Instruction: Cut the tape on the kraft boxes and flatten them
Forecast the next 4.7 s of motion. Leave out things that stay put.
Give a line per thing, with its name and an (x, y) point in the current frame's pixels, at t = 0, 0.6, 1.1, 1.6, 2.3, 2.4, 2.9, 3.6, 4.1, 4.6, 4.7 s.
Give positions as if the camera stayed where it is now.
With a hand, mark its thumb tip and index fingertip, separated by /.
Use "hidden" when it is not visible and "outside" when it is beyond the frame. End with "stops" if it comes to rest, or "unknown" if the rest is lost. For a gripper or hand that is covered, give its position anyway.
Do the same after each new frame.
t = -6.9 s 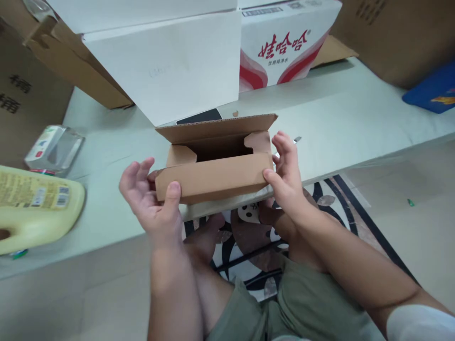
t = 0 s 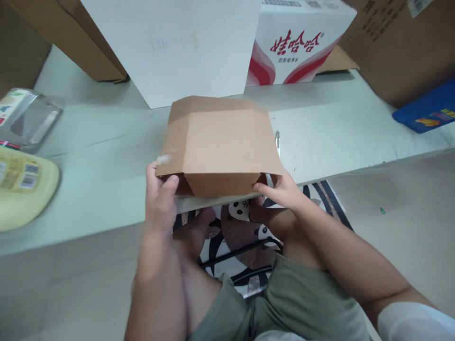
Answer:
kraft cardboard box: (220, 147) (234, 149) (217, 183) (201, 164) (209, 151) (218, 154) (317, 122) (365, 51) stops
left hand: (174, 174)/(167, 160) (181, 173)/(182, 166) unknown
right hand: (252, 184)/(251, 160) (292, 156)/(279, 149) (297, 165)/(286, 165) (286, 157)/(287, 157) (283, 151)/(274, 153) (282, 154)/(275, 161) (349, 147)/(346, 155) (349, 96)/(351, 97) (313, 147)/(308, 143) stops

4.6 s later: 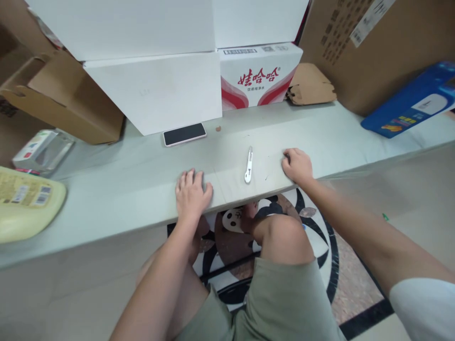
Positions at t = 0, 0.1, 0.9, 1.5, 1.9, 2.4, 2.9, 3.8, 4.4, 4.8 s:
right hand: (286, 159)/(282, 155) (285, 159)/(282, 155) (285, 159)/(282, 155) (293, 124)/(293, 126) (287, 114)/(286, 109) (278, 166)/(273, 159) (276, 175)/(272, 168) (278, 175)/(274, 166) (275, 175)/(272, 168) (274, 175)/(272, 168)

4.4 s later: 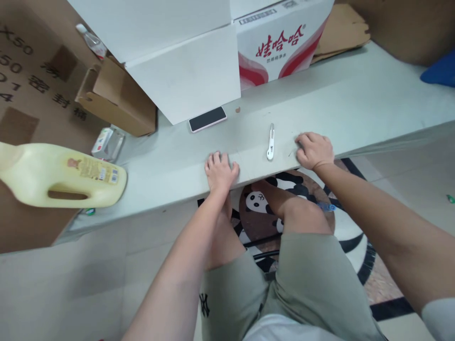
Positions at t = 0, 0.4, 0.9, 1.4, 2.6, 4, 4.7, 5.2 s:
kraft cardboard box: (119, 99) (119, 99) (119, 99) (119, 99) (234, 156) (233, 161) (229, 168) (228, 169)
left hand: (233, 163)/(226, 154) (225, 160)/(224, 154) (201, 144)/(212, 156) (159, 141)/(180, 154) (140, 144)/(159, 137) (169, 138)/(165, 137) (175, 140)/(172, 137) (190, 146)/(196, 140)
right hand: (297, 149)/(294, 143) (297, 149)/(294, 142) (300, 151)/(295, 147) (188, 132)/(182, 130) unknown

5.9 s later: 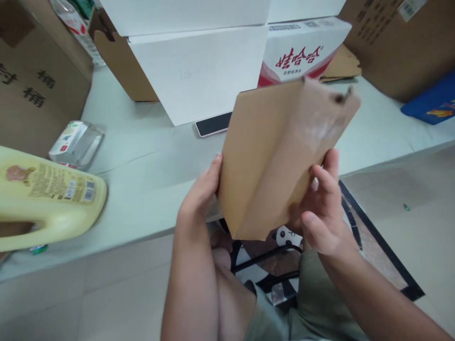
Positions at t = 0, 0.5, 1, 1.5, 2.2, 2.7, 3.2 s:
kraft cardboard box: (277, 156) (257, 156) (255, 171) (260, 178) (260, 185) stops
white utility knife: hidden hidden (291, 157) (306, 130) (288, 160) (275, 161) (276, 165)
left hand: (219, 152)/(232, 164) (233, 161)/(232, 156) (232, 153)/(229, 138) (232, 156)/(227, 150) (238, 155)/(240, 143) stops
right hand: (301, 213)/(309, 171) (278, 170)/(266, 156) (283, 170)/(284, 161) (302, 160)/(300, 146) (269, 163)/(264, 154) (259, 166)/(258, 159) (260, 168)/(256, 162)

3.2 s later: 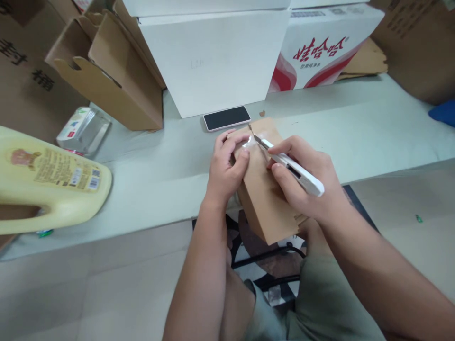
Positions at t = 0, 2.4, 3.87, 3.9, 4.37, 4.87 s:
kraft cardboard box: (269, 185) (271, 155) (280, 183) (280, 184) (271, 177) (274, 185)
white utility knife: (290, 166) (324, 148) stops
right hand: (273, 168)/(270, 161) (293, 185)/(315, 166) (366, 185)/(347, 177) (364, 185)/(346, 179) (334, 188)/(325, 182) (384, 185)/(345, 191)

